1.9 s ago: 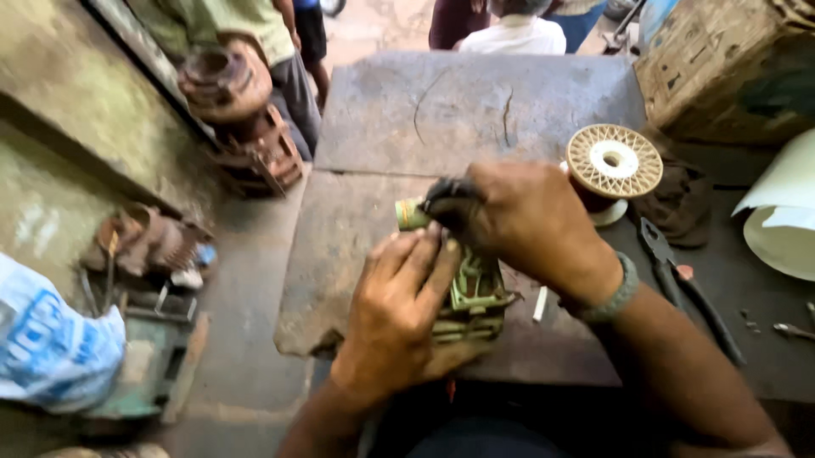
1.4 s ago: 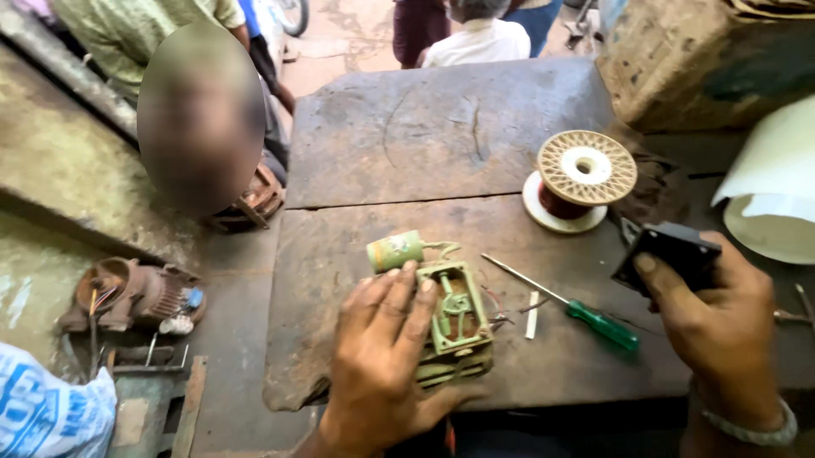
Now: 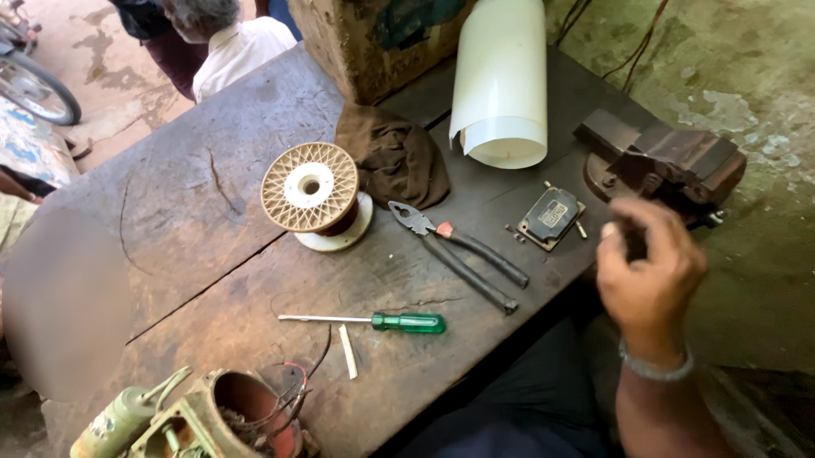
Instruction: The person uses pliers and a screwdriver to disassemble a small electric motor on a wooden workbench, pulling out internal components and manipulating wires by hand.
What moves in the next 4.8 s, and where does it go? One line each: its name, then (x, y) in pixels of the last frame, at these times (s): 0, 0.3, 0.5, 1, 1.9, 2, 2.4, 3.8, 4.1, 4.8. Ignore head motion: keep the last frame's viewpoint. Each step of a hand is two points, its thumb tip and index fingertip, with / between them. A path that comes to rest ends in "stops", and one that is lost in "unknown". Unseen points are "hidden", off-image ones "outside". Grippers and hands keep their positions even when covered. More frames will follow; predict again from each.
pliers: (448, 251) (448, 251) (448, 251) (455, 266) (420, 330) (408, 343) (390, 363) (395, 363) (398, 362) (379, 366)
right hand: (605, 226)/(608, 202) (481, 305)/(496, 270) (474, 291)/(478, 268) (485, 301)/(504, 272) (471, 360)/(426, 335) (470, 363)/(413, 340) (457, 377)/(403, 354) (454, 360)/(413, 336) (465, 367)/(427, 337) (433, 323)/(381, 290)

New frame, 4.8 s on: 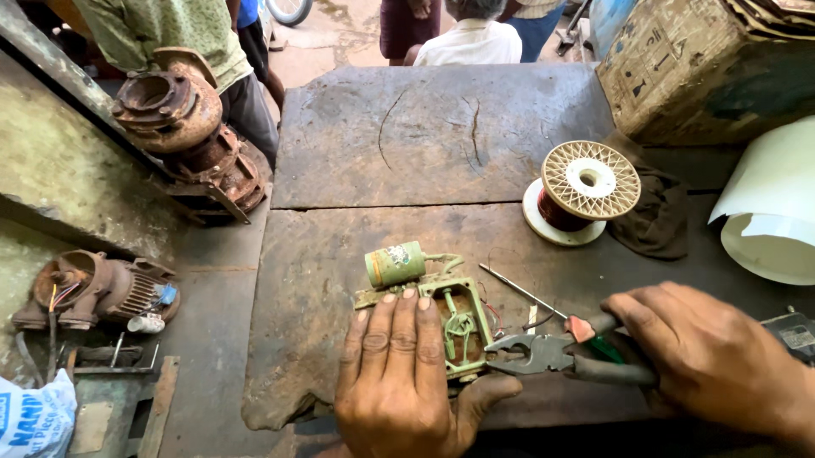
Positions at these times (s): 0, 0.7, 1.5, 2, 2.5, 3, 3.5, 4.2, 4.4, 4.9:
pliers: (564, 356) (556, 329) (580, 362) (569, 343) (582, 394) (588, 369) (566, 359) (571, 363) (557, 326) (573, 388)
left hand: (515, 380)/(425, 304) (516, 378)/(425, 299) (519, 393)/(427, 303) (513, 382)/(426, 301) (510, 386)/(427, 303) (514, 382)/(430, 303) (510, 374)/(430, 304) (502, 381)/(425, 309) (502, 382)/(425, 310) (498, 372)/(426, 303)
right hand: (644, 352)/(622, 296) (589, 323)/(575, 252) (631, 339)/(618, 285) (615, 335)/(595, 267) (662, 407)/(647, 357) (644, 388)/(641, 322) (634, 353)/(607, 297) (631, 364)/(624, 300) (594, 300)/(581, 246) (649, 429)/(657, 384)

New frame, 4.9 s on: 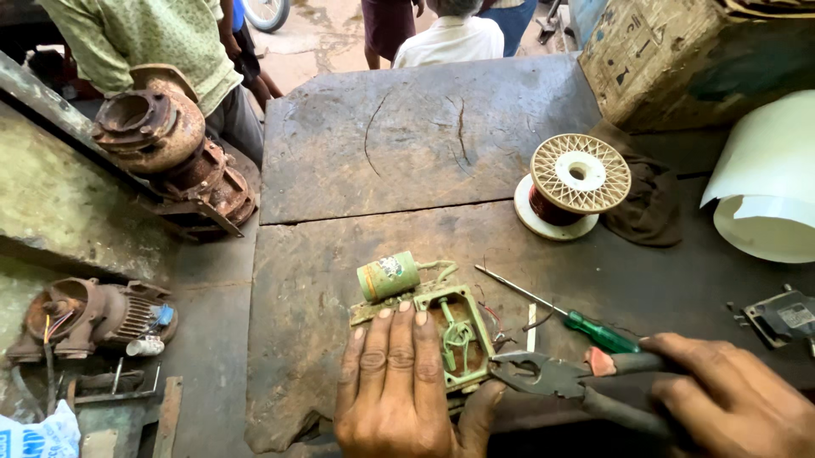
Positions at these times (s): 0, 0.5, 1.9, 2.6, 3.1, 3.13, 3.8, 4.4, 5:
pliers: (576, 382) (567, 378) (554, 370) (554, 346) (558, 366) (561, 372) (539, 321) (563, 374) (547, 330)
right hand: (654, 417)/(659, 372) (644, 416)/(623, 372) (643, 384)/(621, 308) (601, 320)/(597, 271) (638, 375)/(616, 299) (639, 390)/(626, 311) (563, 289)/(555, 239) (642, 391)/(641, 329) (571, 320)/(565, 258)

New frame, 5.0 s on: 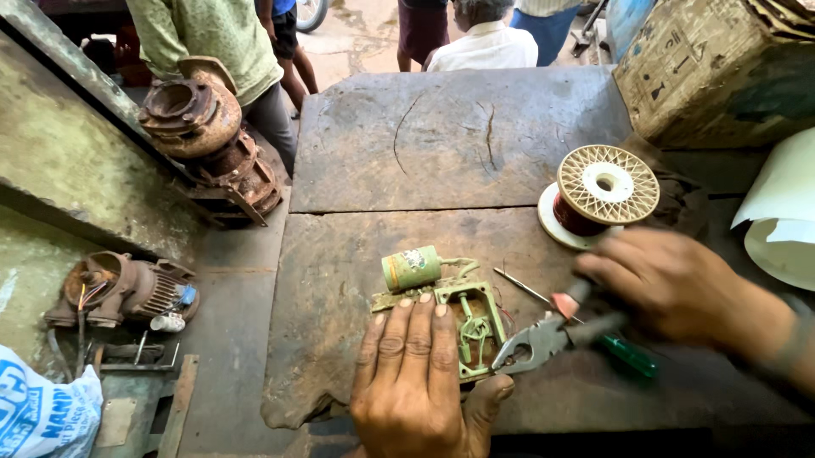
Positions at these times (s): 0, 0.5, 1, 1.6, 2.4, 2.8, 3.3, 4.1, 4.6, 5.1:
pliers: (560, 333) (581, 366) (580, 351) (553, 321) (555, 327) (577, 374) (556, 330) (556, 326) (574, 386) (560, 335)
right hand: (585, 325)/(584, 262) (652, 385)/(642, 316) (640, 334)/(627, 281) (572, 295)/(565, 241) (592, 303)/(579, 253) (669, 395)/(645, 315) (583, 304)/(576, 252) (591, 302)/(581, 248) (653, 406)/(649, 352) (604, 318)/(584, 260)

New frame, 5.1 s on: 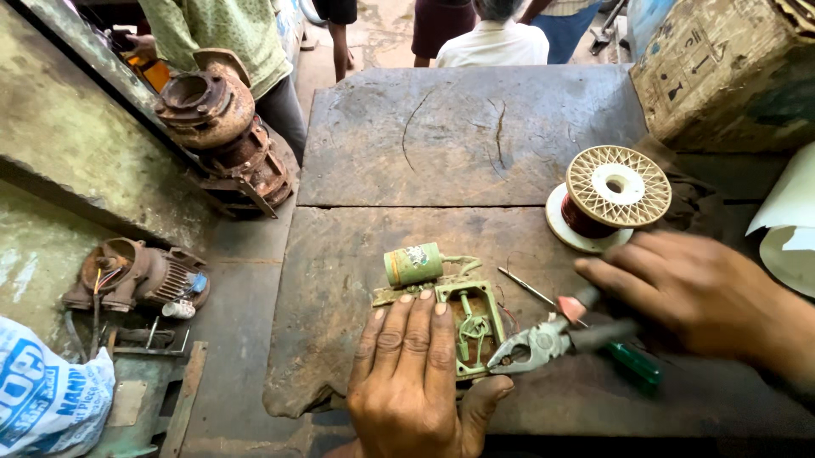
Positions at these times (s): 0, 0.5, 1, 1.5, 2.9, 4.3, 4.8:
pliers: (560, 337) (577, 373) (570, 368) (554, 327) (572, 369) (663, 309) (640, 311)
left hand: (507, 376)/(436, 305) (506, 374)/(437, 306) (502, 376)/(434, 306) (510, 379)/(435, 304) (502, 382)/(430, 311) (493, 376)/(517, 351) (490, 374)/(493, 345)
right hand: (606, 321)/(587, 262) (643, 383)/(641, 317) (649, 383)/(626, 308) (593, 317)/(579, 251) (640, 366)/(628, 307) (648, 339)/(673, 315) (646, 349)/(671, 322)

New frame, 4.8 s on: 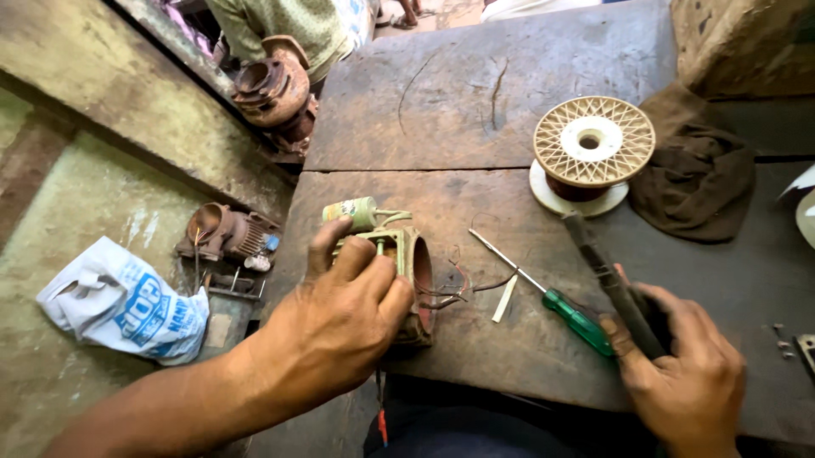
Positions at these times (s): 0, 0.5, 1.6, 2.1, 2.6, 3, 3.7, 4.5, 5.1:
pliers: (609, 280) (693, 285) (496, 319) (499, 320) (466, 264) (510, 319) (497, 290) (475, 293) (486, 286)
left hand: (384, 314)/(391, 289) (385, 327)/(343, 267) (406, 325)/(331, 255) (396, 333)/(332, 257) (389, 318)/(330, 258) (384, 318)/(332, 260) (371, 321)/(332, 263) (359, 322)/(337, 262) (381, 317)/(385, 275)
right hand: (608, 320)/(645, 293) (640, 342)/(667, 300) (563, 363)/(534, 322) (559, 366)/(551, 327) (500, 219)/(465, 191) (590, 359)/(555, 272) (529, 296)/(515, 231) (523, 285)/(512, 243) (528, 252)/(538, 243)

